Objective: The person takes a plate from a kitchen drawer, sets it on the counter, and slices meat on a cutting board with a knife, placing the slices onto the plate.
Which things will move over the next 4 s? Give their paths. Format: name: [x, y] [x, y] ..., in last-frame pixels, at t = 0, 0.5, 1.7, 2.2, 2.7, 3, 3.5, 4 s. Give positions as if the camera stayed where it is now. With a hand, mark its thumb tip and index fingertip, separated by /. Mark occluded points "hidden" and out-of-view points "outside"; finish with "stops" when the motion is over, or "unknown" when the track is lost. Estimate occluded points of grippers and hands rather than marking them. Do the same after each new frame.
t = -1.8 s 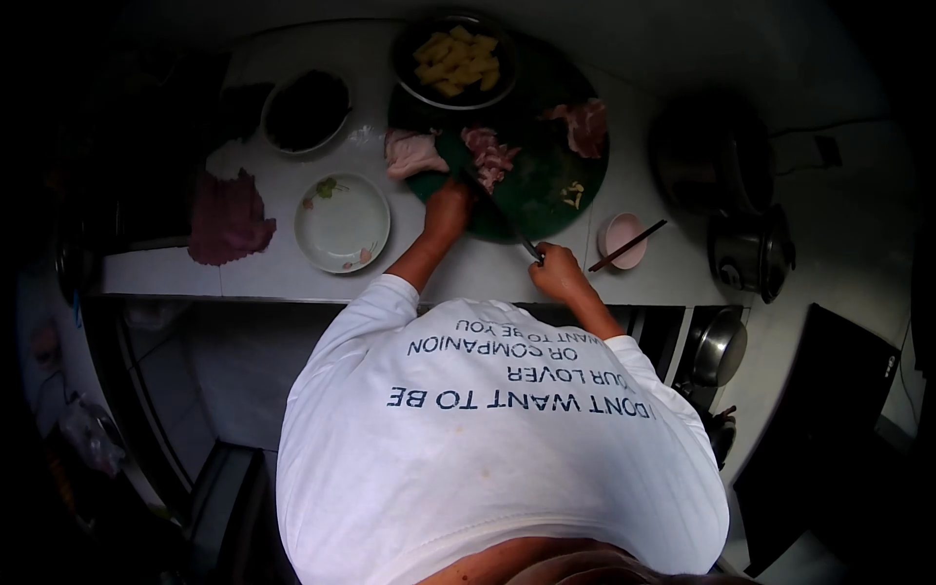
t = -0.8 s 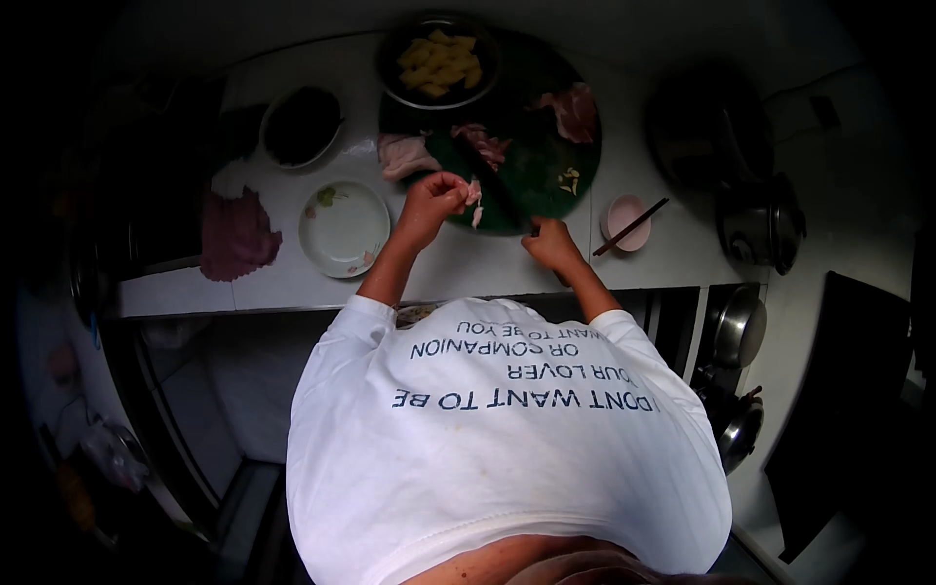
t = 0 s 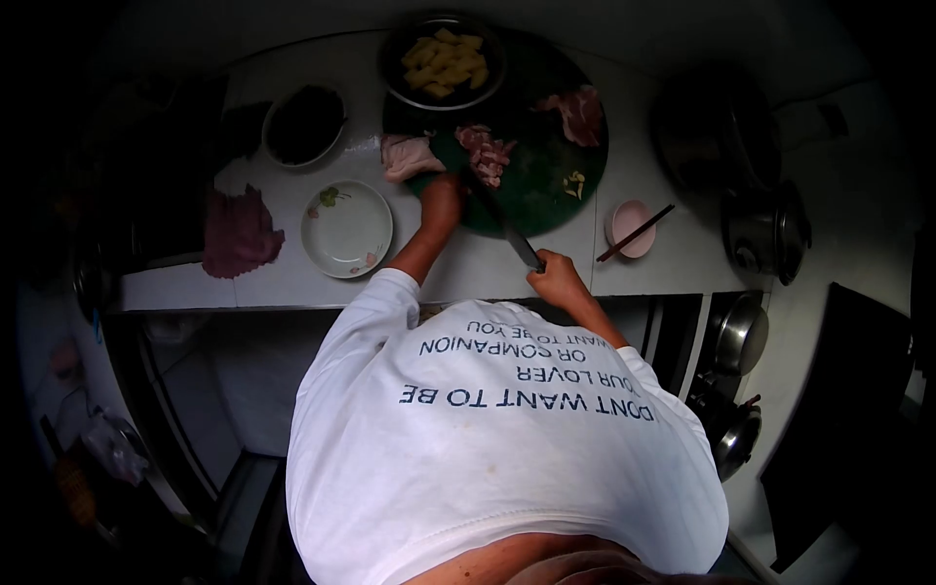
cleaver with dark blade: [502, 221] [489, 191] [507, 204] [511, 213] [509, 198] [503, 216] [498, 229] [484, 211]
pale fatty pork chunk: [409, 156] [409, 156] [435, 166] [465, 187] [471, 179] [462, 185] [457, 194] [455, 194]
left hand: [462, 189]/[466, 182] [467, 189]/[466, 186] [429, 169]/[415, 149] [452, 183]/[456, 159] [470, 197]/[458, 169] [456, 203]/[446, 179] [451, 208]/[439, 192] [445, 205]/[443, 191]
right hand: [533, 273]/[533, 263] [515, 238]/[517, 239] [532, 262]/[533, 256] [530, 263]/[528, 261] [527, 257]/[530, 256] [526, 253]/[525, 241] [535, 263]/[531, 248] [528, 249]/[526, 240]

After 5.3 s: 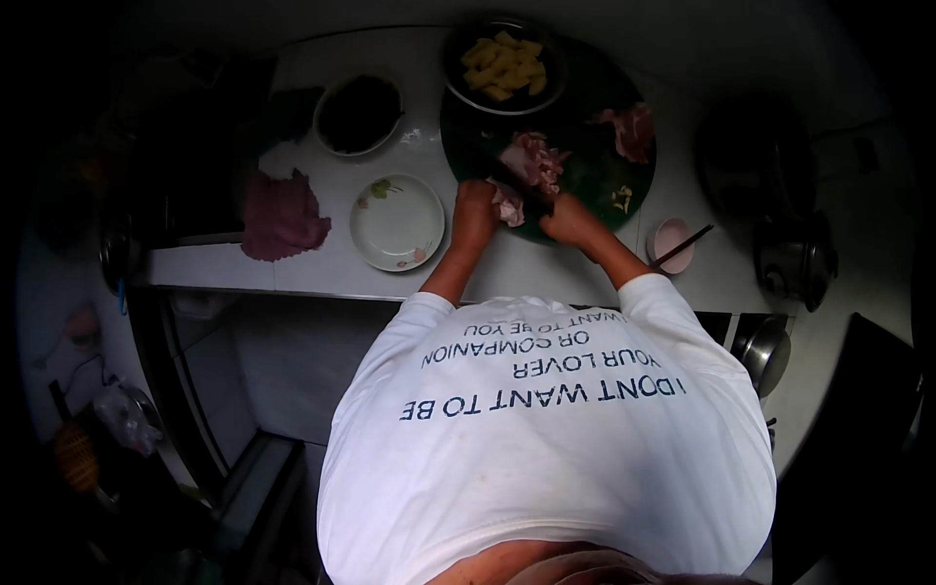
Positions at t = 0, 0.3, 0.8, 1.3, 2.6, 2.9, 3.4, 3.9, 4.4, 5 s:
cleaver with dark blade: [521, 187] [547, 208] [564, 233] [587, 235] [576, 243] [569, 259] [562, 247] [529, 192] [544, 207] [628, 196]
pale fatty pork chunk: [506, 203] [490, 196] [480, 160] [471, 155] stops
small pink pork piece: [522, 158] [522, 158] [522, 158] [537, 155] [542, 207] [548, 211] [543, 206] [542, 204] [544, 204] [559, 209]
left hand: [493, 205]/[496, 193] [477, 195]/[473, 186] [469, 161]/[478, 136] [530, 173]/[543, 152] [539, 225]/[532, 204] [539, 220]/[538, 198] [541, 217]/[533, 204] [539, 218]/[534, 206] [536, 215]/[530, 201] [552, 216]/[566, 196]
right hand: [543, 218]/[540, 205] [577, 261]/[578, 250] [589, 285]/[589, 280] [601, 288]/[600, 285] [591, 289]/[591, 286] [582, 304]/[582, 289] [582, 295]/[582, 287] [551, 234]/[550, 228] [576, 249]/[577, 237] [643, 229]/[637, 210]

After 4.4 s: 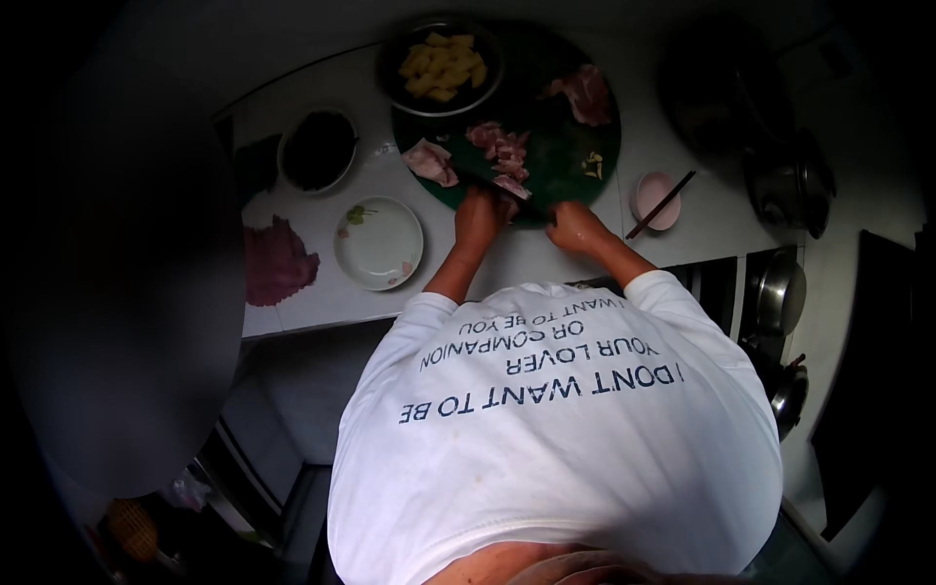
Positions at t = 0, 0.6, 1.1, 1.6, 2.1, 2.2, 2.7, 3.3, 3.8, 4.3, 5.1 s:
cleaver with dark blade: [512, 195] [590, 164] [560, 173] [538, 179] [544, 182] [544, 183] [543, 190] [528, 186] [503, 163] [544, 185] [526, 164]
small pink pork piece: [510, 192] [521, 193] [515, 188] [494, 209] [508, 183] stops
left hand: [505, 205]/[496, 192] [521, 202]/[530, 179] [517, 209]/[527, 189] [516, 207]/[492, 205] [515, 192]/[497, 178] [515, 193]/[499, 180] [522, 178]/[522, 180] [510, 188]/[502, 181] [515, 183]/[505, 179] stops
right hand: [553, 229]/[552, 217] [613, 194]/[604, 175] [602, 218]/[596, 210] [581, 206]/[574, 198] [586, 214]/[578, 204] [585, 215]/[578, 205] [595, 223]/[590, 213] [575, 217]/[570, 208] [550, 197]/[550, 193] [586, 211]/[578, 202] [580, 197]/[576, 197]

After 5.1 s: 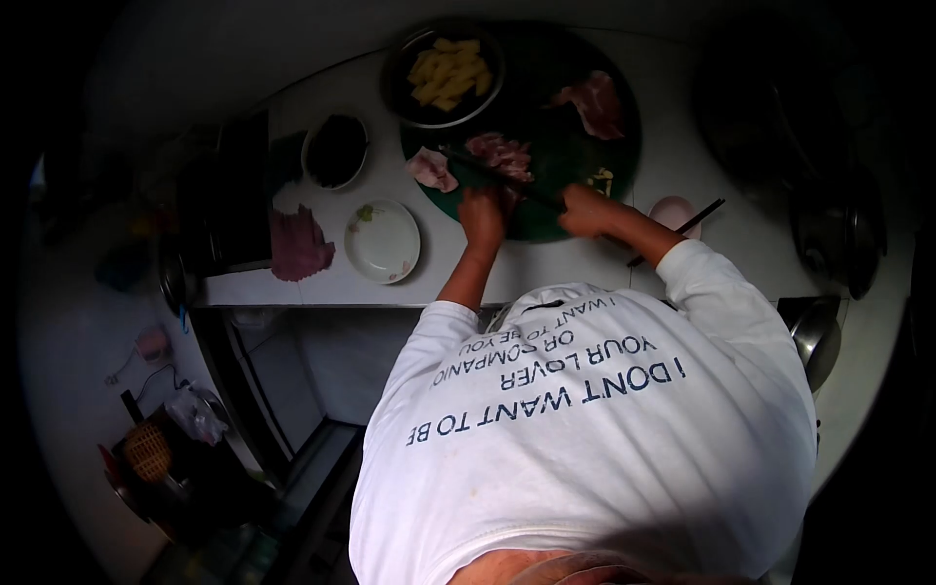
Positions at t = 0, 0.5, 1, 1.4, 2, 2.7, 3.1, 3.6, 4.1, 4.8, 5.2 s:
cleaver with dark blade: [512, 181] [520, 200] [520, 183] [529, 195] [524, 215] [500, 180] [521, 208] [482, 179] [513, 220] [556, 218] [566, 173]
small pink pork piece: [507, 195] [507, 202] [499, 196] [501, 193] [505, 204] hidden hidden hidden hidden [489, 209] [489, 209]
left hand: [509, 197]/[503, 193] [507, 197]/[500, 193] [499, 195]/[491, 190] [505, 195]/[493, 187] [504, 201]/[499, 196] [508, 197]/[499, 195] [501, 201]/[496, 197] [506, 222]/[509, 210] [521, 185]/[531, 166] [456, 164]/[451, 153] [475, 177]/[456, 144]
right hand: [565, 222]/[566, 219] [567, 228]/[562, 214] [560, 228]/[558, 214] [569, 235]/[566, 224] [572, 248]/[570, 235] [545, 217]/[545, 210] [570, 232]/[569, 225] [550, 217]/[549, 193] [564, 223]/[553, 201] [602, 237]/[600, 218] [582, 229]/[592, 228]

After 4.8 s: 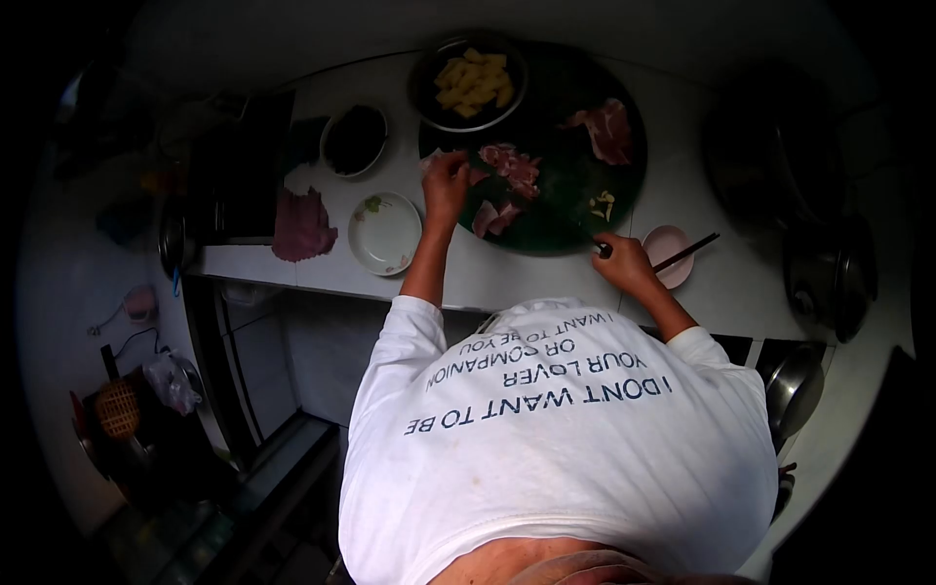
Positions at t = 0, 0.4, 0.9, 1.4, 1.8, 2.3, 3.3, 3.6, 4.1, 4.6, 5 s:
cleaver with dark blade: [556, 231] [571, 190] [533, 177] [531, 216] [398, 239] [528, 218] [555, 227] [551, 216] [553, 223] [558, 220] [534, 232]
pile of pork slices: [510, 167] [510, 167] [489, 163] [479, 174] [379, 241] [385, 229] stops
small pink pork piece: [494, 218] [494, 218] [494, 218] [494, 218] [494, 218] [494, 218] [498, 203] [497, 208] [509, 203] [503, 196] [503, 195]
left hand: [469, 167]/[465, 156] [484, 183]/[471, 149] [500, 184]/[494, 151] [491, 205]/[468, 163] [391, 244]/[380, 229] [449, 231]/[444, 218] [507, 214]/[497, 199] [511, 218]/[498, 205] [507, 204]/[497, 198] [508, 197]/[504, 194] [511, 194]/[516, 180]
right hand: [597, 254]/[598, 236] [580, 245]/[589, 245] [553, 218]/[562, 217] [552, 259]/[561, 260] [435, 281]/[443, 281] [526, 271]/[532, 275] [589, 277]/[586, 274] [583, 259]/[582, 251] [570, 270]/[572, 271] [571, 271]/[575, 268] [561, 276]/[562, 267]

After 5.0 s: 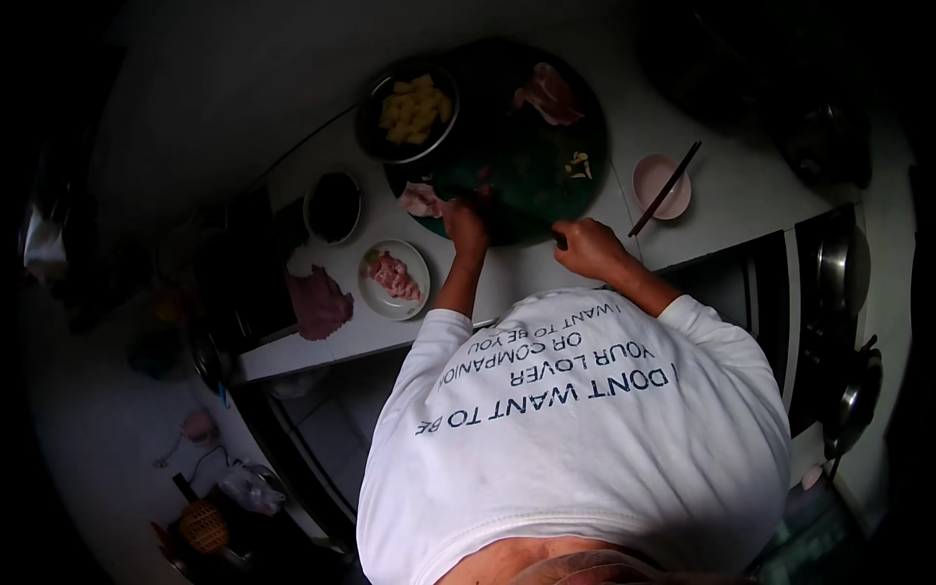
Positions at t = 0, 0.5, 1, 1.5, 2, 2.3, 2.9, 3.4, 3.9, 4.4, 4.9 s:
cleaver with dark blade: [519, 216] [510, 207] [491, 191] [507, 207] [517, 218] [501, 197] [514, 200] [517, 197] [520, 200] [476, 182] [510, 203]
left hand: [486, 193]/[485, 178] [483, 198]/[484, 188] [482, 197]/[479, 174] [480, 202]/[479, 195] [481, 201]/[479, 200] [482, 200]/[476, 180] [480, 207]/[480, 195] [480, 189]/[482, 180] [484, 189]/[485, 173] [479, 195]/[479, 177] [481, 195]/[484, 187]
right hand: [563, 246]/[562, 238] [564, 240]/[562, 229] [547, 216]/[548, 211] [559, 230]/[559, 220] [564, 239]/[563, 231] [555, 225]/[558, 220] [559, 225]/[559, 214] [558, 225]/[561, 217] [571, 228]/[569, 219] [524, 211]/[527, 202] [551, 228]/[552, 216]

